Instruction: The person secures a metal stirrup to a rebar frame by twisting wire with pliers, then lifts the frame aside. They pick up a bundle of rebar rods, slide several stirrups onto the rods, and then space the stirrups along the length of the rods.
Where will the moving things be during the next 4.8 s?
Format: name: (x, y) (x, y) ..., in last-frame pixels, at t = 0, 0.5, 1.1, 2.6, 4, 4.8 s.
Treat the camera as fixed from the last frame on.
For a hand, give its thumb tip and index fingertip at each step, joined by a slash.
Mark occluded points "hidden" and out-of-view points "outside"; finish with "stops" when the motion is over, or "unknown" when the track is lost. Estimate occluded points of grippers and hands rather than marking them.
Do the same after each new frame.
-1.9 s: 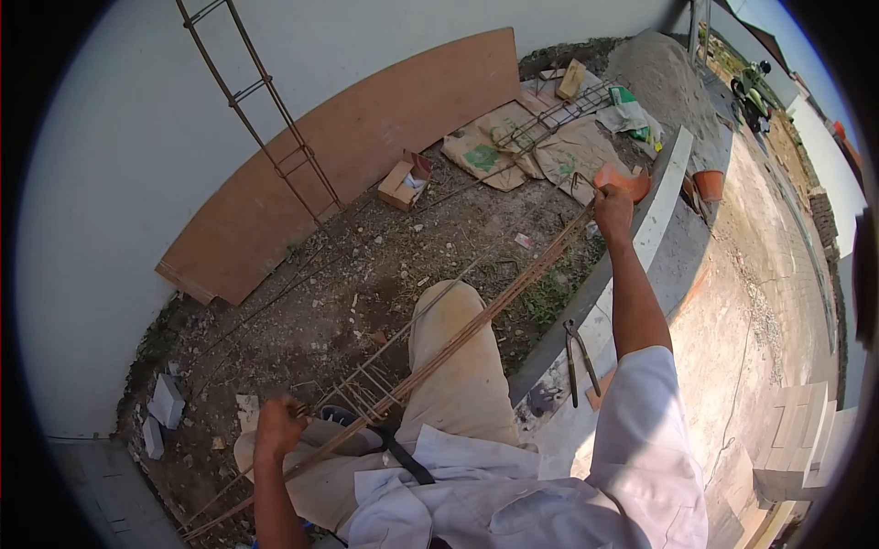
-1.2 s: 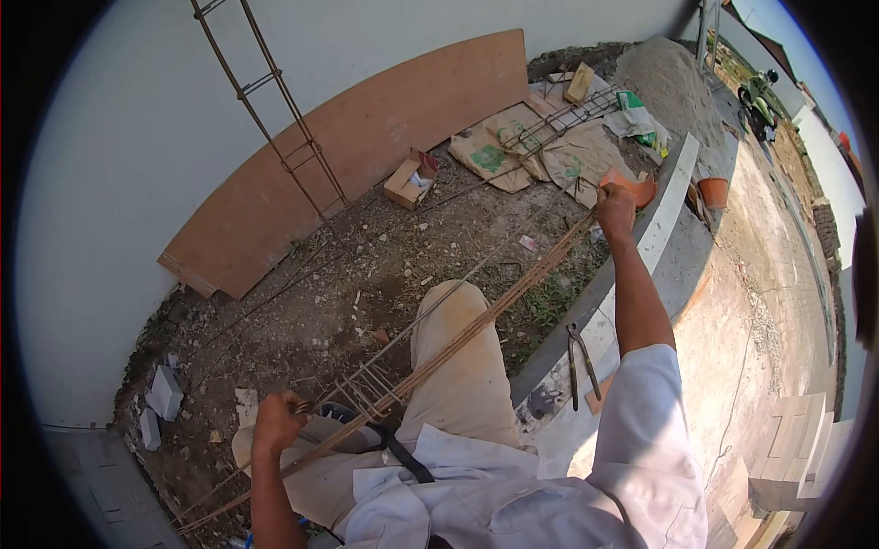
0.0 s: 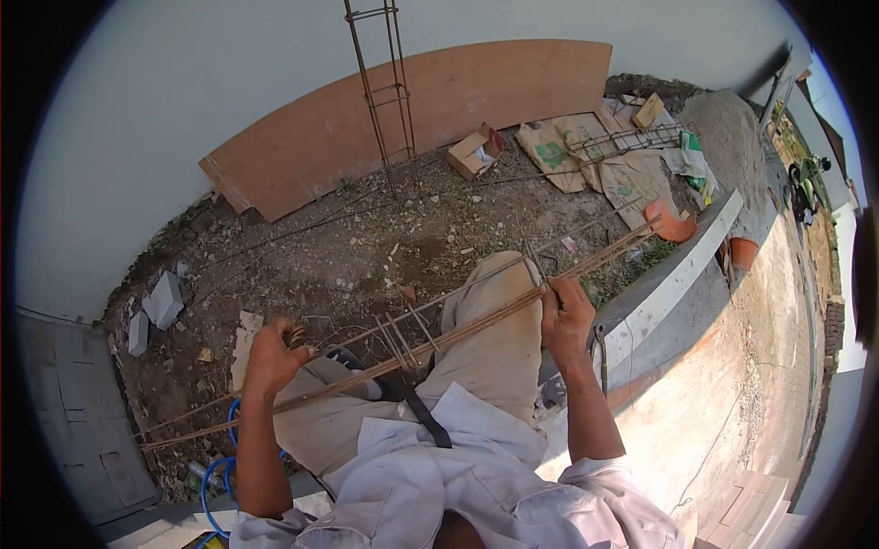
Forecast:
bundle of long rebar rods: (439, 340) (419, 347) (411, 349) (410, 349) (417, 343) (384, 359)
bunch of metal stirrups: (295, 335) (290, 339) (287, 347) (494, 288) stops
square metal stirrup: (533, 266) (493, 282) (423, 326) (426, 325) (415, 323) (338, 359)
square metal stirrup: (423, 329) (423, 329) (423, 329) (423, 329) (412, 324) (336, 360)
square metal stirrup: (401, 340) (401, 340) (401, 340) (401, 339) (406, 325) (330, 362)
square metal stirrup: (391, 344) (391, 344) (391, 344) (392, 342) (400, 326) (323, 364)
left hand: (307, 350)/(297, 341) (298, 347)/(288, 343) (283, 339)/(284, 330) (390, 344)/(388, 345) (419, 325)/(415, 321) (333, 361)/(332, 358)
right hand: (547, 287)/(551, 283) (511, 305)/(512, 300) (439, 347)/(442, 341) (492, 296)/(487, 301) (487, 320)/(486, 306) (484, 317)/(487, 311)

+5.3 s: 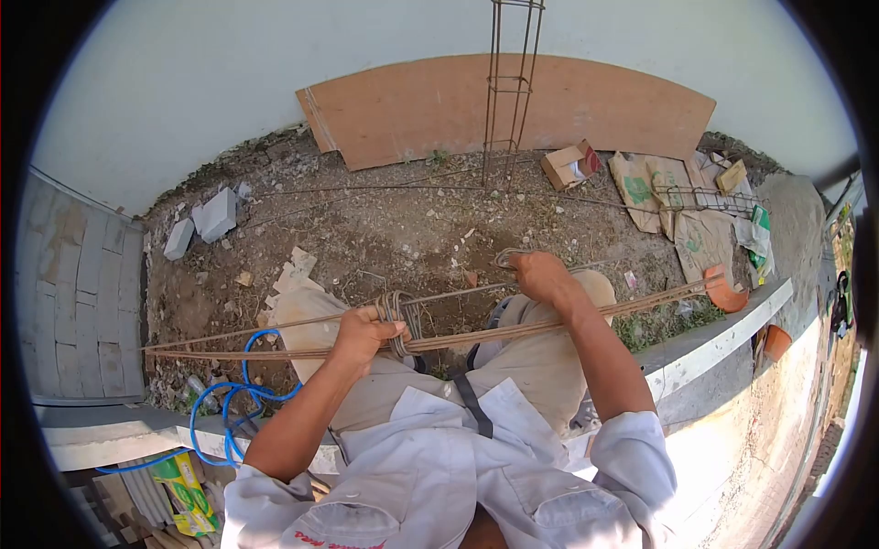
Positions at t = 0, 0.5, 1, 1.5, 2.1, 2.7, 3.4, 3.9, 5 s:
bundle of long rebar rods: (453, 335) (439, 335) (392, 344) (380, 344) (342, 355) (334, 361) (343, 356) (336, 356) (380, 355)
bunch of metal stirrups: (511, 259) (528, 286) (518, 309) (515, 313) (528, 318) (571, 311) (578, 312) (583, 310) (488, 320)
square metal stirrup: (407, 323) (397, 321) (387, 320) (364, 327) (281, 352) (270, 358) (284, 349) (268, 349) (269, 348)
square metal stirrup: (400, 323) (391, 322) (382, 322) (357, 331) (276, 357) (261, 366) (277, 357) (267, 352) hidden
square metal stirrup: (393, 323) (387, 322) (379, 324) (354, 335) (268, 359) (257, 368) (276, 359) (266, 353) hidden
square metal stirrup: (386, 323) (380, 323) (370, 327) (341, 339) (252, 364) (245, 371) (266, 361) (257, 354) hidden
left hand: (402, 324)/(401, 319) (392, 321)/(392, 317) (385, 323)/(384, 319) (357, 330)/(357, 328) (261, 357)/(264, 352) (252, 365)/(253, 364) (276, 353)/(276, 352) (270, 353)/(267, 353) (264, 350)/(263, 345)
right hand: (517, 276)/(522, 272) (526, 306)/(536, 290) (530, 339)/(529, 317) (525, 338)/(530, 320) (536, 345)/(542, 330) (573, 337)/(578, 331) (577, 339)/(579, 333) (582, 336)/(584, 329) (490, 340)/(500, 331)

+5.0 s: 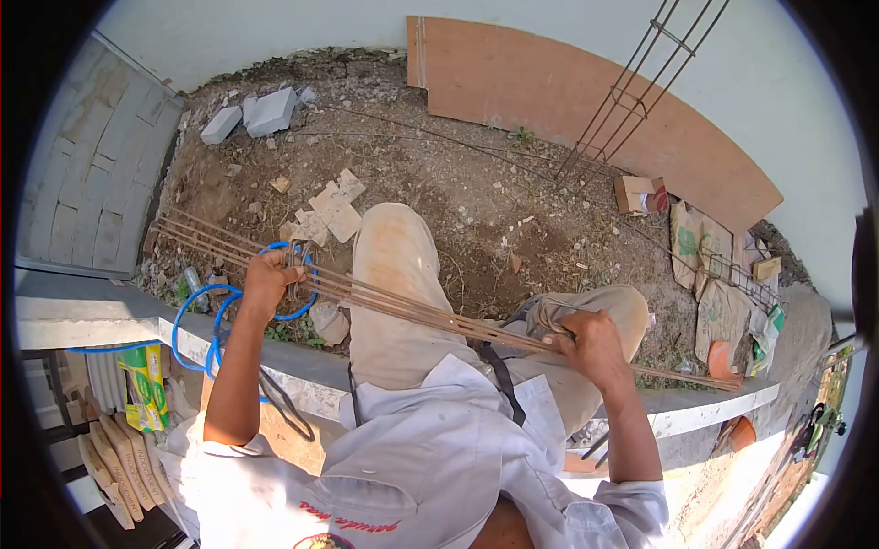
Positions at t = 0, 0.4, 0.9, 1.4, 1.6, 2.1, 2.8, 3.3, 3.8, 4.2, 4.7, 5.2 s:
bundle of long rebar rods: (439, 318) (417, 313) (393, 313) (386, 313) (386, 312) (387, 310) (377, 310) (359, 302) (347, 299) (343, 298) (334, 303) (362, 300)
bunch of metal stirrups: (559, 320) (544, 317) (560, 293) (566, 286) (566, 282) (565, 285) (563, 285) (560, 288) (560, 287) (559, 286) (553, 286) (560, 290)
square metal stirrup: (306, 270) (305, 267) (303, 267) (297, 254) (300, 253) (303, 250) (312, 254) stops
square metal stirrup: hidden hidden hidden hidden hidden hidden (279, 241) (223, 223) (211, 217) (209, 216) (185, 221) (188, 216)
left hand: (301, 271)/(300, 265) (301, 270)/(299, 266) (300, 271)/(297, 269) (289, 257)/(287, 252) (292, 252)/(290, 248) (294, 254)/(290, 251) (266, 241)/(269, 239) (207, 223)/(208, 220) (192, 221)/(194, 213) (192, 219)/(193, 211) (178, 222)/(178, 221) (278, 260)/(278, 257)
right hand: (554, 339)/(566, 334) (545, 340)/(551, 333) (551, 319)/(559, 314) (557, 311)/(562, 307) stops

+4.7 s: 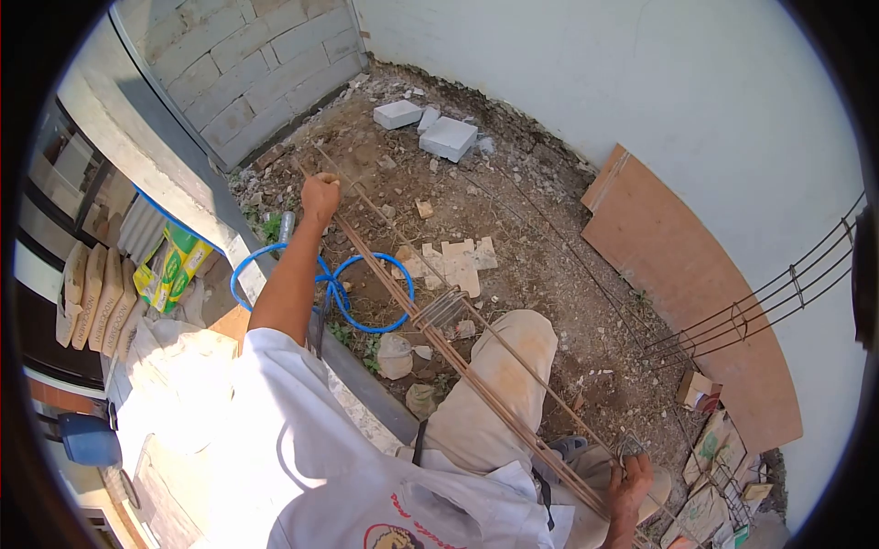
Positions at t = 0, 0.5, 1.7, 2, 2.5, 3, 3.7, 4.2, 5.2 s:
bundle of long rebar rods: (470, 377) (475, 379) (481, 385) (485, 390) (486, 392) (512, 420) (519, 425) (511, 419) (517, 425)
bunch of metal stirrups: (628, 449) (631, 454) (634, 459) (635, 458) (634, 455) (636, 458) (641, 462) stops
square metal stirrup: (445, 312) (445, 312) (445, 312) (445, 312) (445, 312) (445, 312) (445, 312) (475, 334) (479, 345)
square metal stirrup: (439, 307) (439, 307) (439, 307) (439, 307) (448, 302) (462, 318) (466, 320) (486, 338) (501, 355)
square metal stirrup: (434, 303) (440, 301) (394, 247) (412, 262) (403, 261) stops
left hand: (338, 184)/(337, 182) (443, 311)/(440, 305) (403, 262)/(402, 253) (426, 273)/(417, 269) (442, 310)/(440, 300) (456, 332)/(457, 321) (460, 337)/(457, 334) (484, 360)/(482, 351) (500, 373)/(498, 373)

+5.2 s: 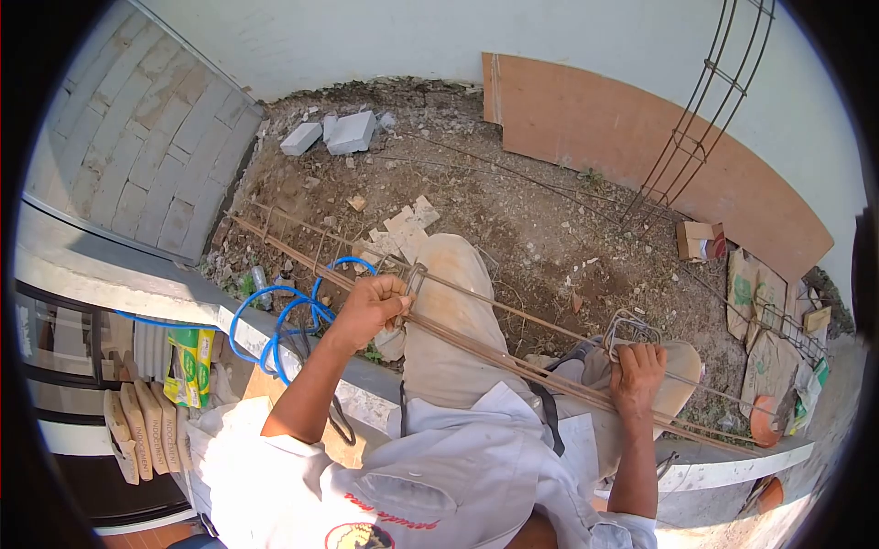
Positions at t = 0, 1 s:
square metal stirrup: (415, 288) (433, 291)
square metal stirrup: (408, 284) (383, 271)
left hand: (409, 300)/(409, 301) (435, 307)/(436, 309)

